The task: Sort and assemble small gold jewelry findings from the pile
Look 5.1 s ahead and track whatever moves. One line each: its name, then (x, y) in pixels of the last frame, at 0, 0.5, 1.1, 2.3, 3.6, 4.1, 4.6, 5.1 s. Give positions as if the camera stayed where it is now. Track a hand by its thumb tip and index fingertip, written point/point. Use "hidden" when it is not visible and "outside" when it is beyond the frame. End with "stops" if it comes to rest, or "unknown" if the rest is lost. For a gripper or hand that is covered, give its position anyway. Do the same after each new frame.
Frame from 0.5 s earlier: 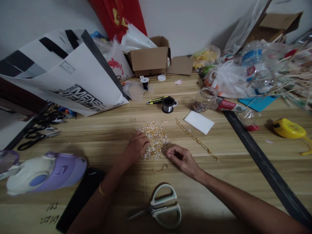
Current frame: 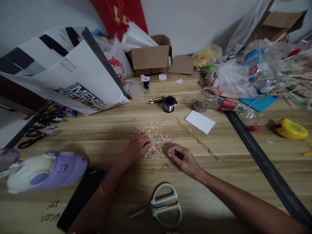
left hand: (152, 143)/(150, 147) (149, 142)/(148, 145) (147, 143)/(149, 143) (149, 143)/(148, 147) (158, 143)/(160, 144) (157, 144)/(161, 142) (157, 143)/(162, 139) (158, 145)/(163, 142)

